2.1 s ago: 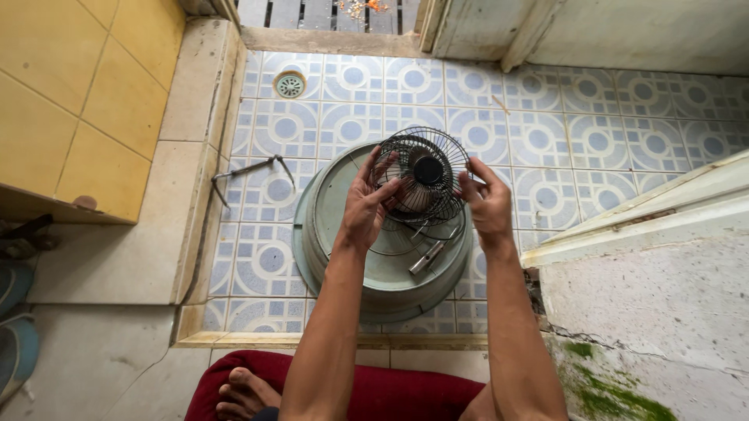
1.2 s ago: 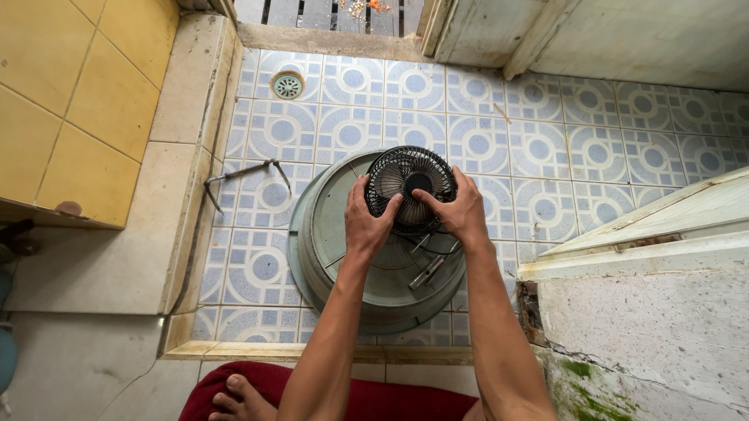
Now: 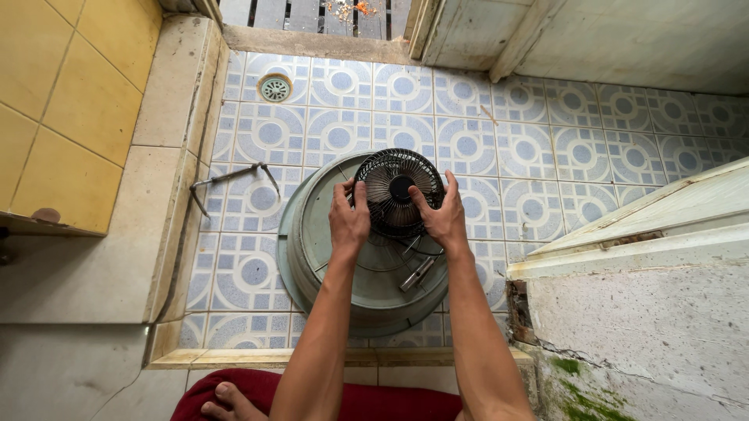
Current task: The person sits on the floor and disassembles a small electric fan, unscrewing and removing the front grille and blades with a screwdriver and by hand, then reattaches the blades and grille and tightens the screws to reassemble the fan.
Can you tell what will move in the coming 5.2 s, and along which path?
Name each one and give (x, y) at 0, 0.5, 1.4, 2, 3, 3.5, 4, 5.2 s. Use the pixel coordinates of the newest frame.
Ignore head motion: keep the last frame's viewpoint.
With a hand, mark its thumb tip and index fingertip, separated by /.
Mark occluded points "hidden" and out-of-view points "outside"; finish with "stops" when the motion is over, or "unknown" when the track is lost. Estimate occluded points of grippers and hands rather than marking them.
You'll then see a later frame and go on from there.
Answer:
left hand: (361, 181)/(351, 180) (357, 172)/(361, 165) (375, 168)/(362, 167) (355, 169)/(365, 164) (370, 182)/(361, 163) (365, 170)/(362, 165) (362, 171)/(364, 159) (357, 166)/(360, 158)
right hand: (409, 190)/(450, 170) (407, 199)/(442, 186) (425, 143)/(437, 142) (391, 153)/(396, 151) (398, 149)/(407, 151) (396, 152)/(401, 157) (395, 154)/(400, 153) (429, 131)/(426, 140)

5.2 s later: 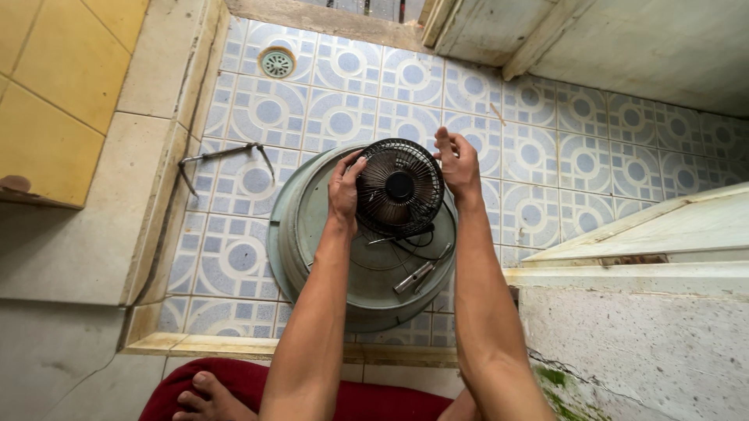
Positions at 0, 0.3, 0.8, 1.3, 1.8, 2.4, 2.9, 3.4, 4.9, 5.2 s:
left hand: (362, 158)/(365, 150) (361, 160)/(366, 151) (372, 162)/(367, 155) (368, 155)/(364, 151) (368, 155)/(364, 149) (369, 154)/(361, 149) (369, 155)/(358, 154) (399, 150)/(376, 152) (382, 157)/(367, 166) (379, 158)/(361, 168)
right hand: (441, 129)/(434, 137) (435, 140)/(439, 178) (417, 150)/(422, 175) (417, 142)/(426, 174) (429, 152)/(426, 184) (430, 149)/(421, 178) (445, 150)/(431, 184) (438, 163)/(426, 157) (459, 167)/(441, 178) (436, 159)/(429, 178)

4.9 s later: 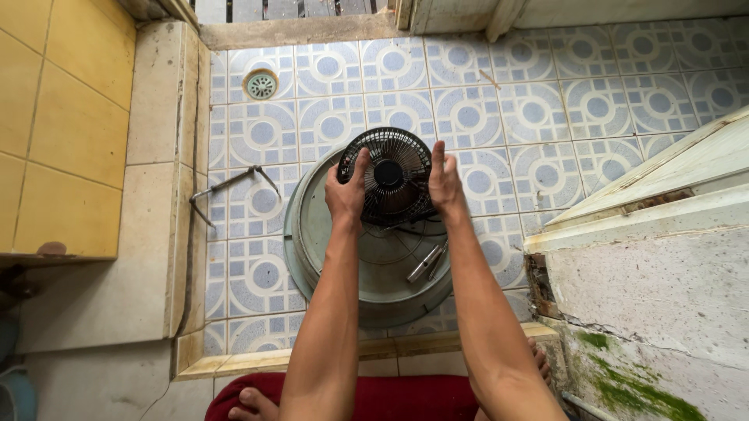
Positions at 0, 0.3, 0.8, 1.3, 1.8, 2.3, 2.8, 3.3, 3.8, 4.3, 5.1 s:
black wire front fan grille: (387, 173) (385, 172) (385, 173) (376, 175) (383, 170) (377, 172) (366, 167) (384, 184) (379, 194) (377, 204) (381, 197)
small black electric fan body with cord: (387, 179) (385, 178) (384, 179) (376, 179) (383, 176) (377, 177) (369, 168) (383, 185) (380, 195) (376, 198) (379, 189)
left hand: (366, 153)/(356, 165) (363, 154)/(351, 168) (364, 154)/(347, 168) (344, 161)/(337, 174) (381, 179)/(336, 181) (377, 187)/(343, 188) (374, 185)/(354, 175) (351, 164)/(337, 162) (364, 170)/(333, 174) (359, 167)/(334, 176) (375, 141)/(353, 158)
right hand: (444, 145)/(437, 159) (422, 141)/(425, 162) (421, 141)/(427, 161) (418, 170)/(415, 155) (401, 176)/(402, 171) (393, 176)/(400, 169) (394, 169)/(415, 160) (400, 174)/(411, 165) (409, 159)/(414, 183) (403, 161)/(406, 170) (406, 138)/(406, 156)

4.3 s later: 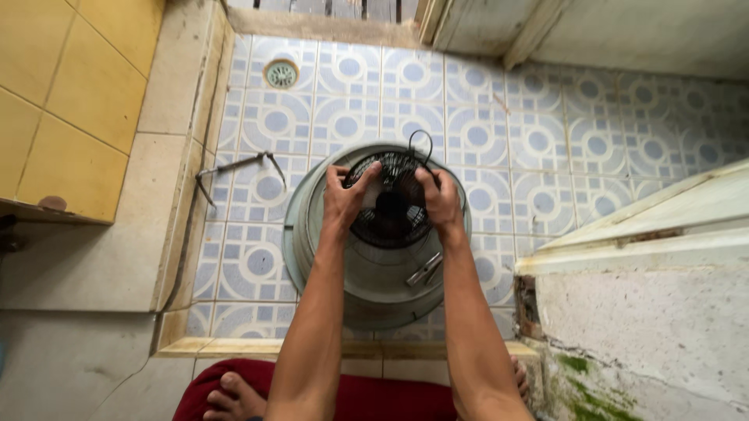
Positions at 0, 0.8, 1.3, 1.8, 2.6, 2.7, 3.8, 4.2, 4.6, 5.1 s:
black wire front fan grille: (390, 203) (393, 198) (381, 191) (383, 185) stops
small black electric fan body with cord: (390, 198) (394, 190) (384, 189) stops
U-shaped metal fan stand: (238, 165) (238, 165) (238, 165) (238, 165) (238, 165) (238, 165) (220, 63) (402, 56) (469, 122) (414, 129)
left hand: (378, 166)/(349, 171) (396, 144)/(370, 157) (365, 141)/(357, 168) (370, 151)/(350, 145) (233, 153)/(214, 142) (230, 158)/(202, 145) (183, 106)/(194, 110) (369, 114)/(366, 106) (416, 179)/(389, 139) (376, 194)/(337, 179)
right hand: (421, 167)/(419, 176) (427, 145)/(421, 162) (433, 156)/(418, 177) (430, 148)/(429, 153) (259, 143)/(266, 124) (255, 154)/(263, 135) (271, 103)/(276, 88) (442, 111)/(454, 107) (513, 190)/(507, 196) (438, 195)/(440, 201)

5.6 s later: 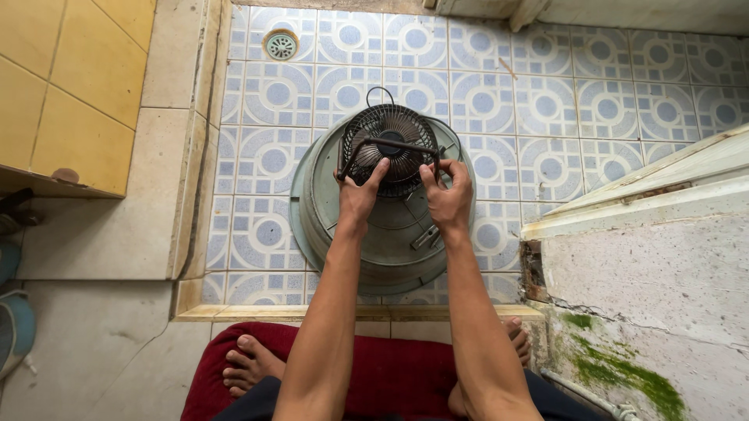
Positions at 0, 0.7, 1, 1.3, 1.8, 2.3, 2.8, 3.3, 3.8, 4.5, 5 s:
black wire front fan grille: (390, 146) (395, 146) (401, 150) (400, 145) (437, 126) (539, 116) (544, 131) (538, 149) (511, 178) (442, 124) (389, 119)
small black electric fan body with cord: (389, 151) (395, 151) (399, 151) (399, 143) (427, 133) (510, 118) (515, 139) (510, 154) (496, 181) (427, 121) (382, 108)
U-shaped metal fan stand: (393, 143) (389, 186) (387, 191) (374, 198) (373, 185) (363, 182) (377, 170) stops
left hand: (388, 163)/(349, 160) (392, 168)/(379, 167) (396, 178)/(373, 165) (391, 178)/(371, 152) (362, 164)/(368, 149) (373, 190)/(383, 185) (458, 130)/(454, 98) (445, 132)/(419, 122) outside (433, 162)/(397, 118) (362, 110)/(346, 76)
right hand: (425, 167)/(434, 169) (411, 203)/(435, 177) (429, 190)/(445, 168) (433, 171)/(444, 150) (464, 147)/(438, 138) (529, 148)/(467, 133) (510, 154)/(451, 144) (511, 164)/(445, 149) (555, 169)/(512, 160) (429, 170)/(413, 157) (393, 187)/(412, 168)

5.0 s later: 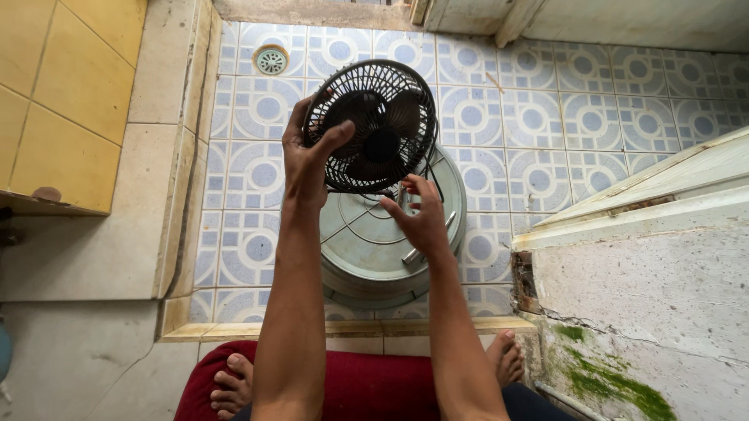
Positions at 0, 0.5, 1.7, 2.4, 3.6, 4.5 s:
black wire front fan grille: (377, 137) (368, 122) (366, 128) (379, 114) (374, 181) (379, 193)
small black electric fan body with cord: (370, 126) (363, 116) (369, 124) (380, 110) (375, 170) (381, 177)
U-shaped metal fan stand: (380, 196) (352, 210) (363, 200) (410, 226) stops
left hand: (349, 129)/(333, 96) (330, 111)/(327, 95) (316, 118)/(341, 112) (335, 109)/(345, 99) (328, 170)/(353, 153) (407, 205)/(401, 142)
right hand: (383, 203)/(402, 183) (380, 222)/(381, 217) (393, 204)/(406, 190) (393, 198)/(386, 194) (430, 161)/(429, 151) (409, 183)/(405, 166)

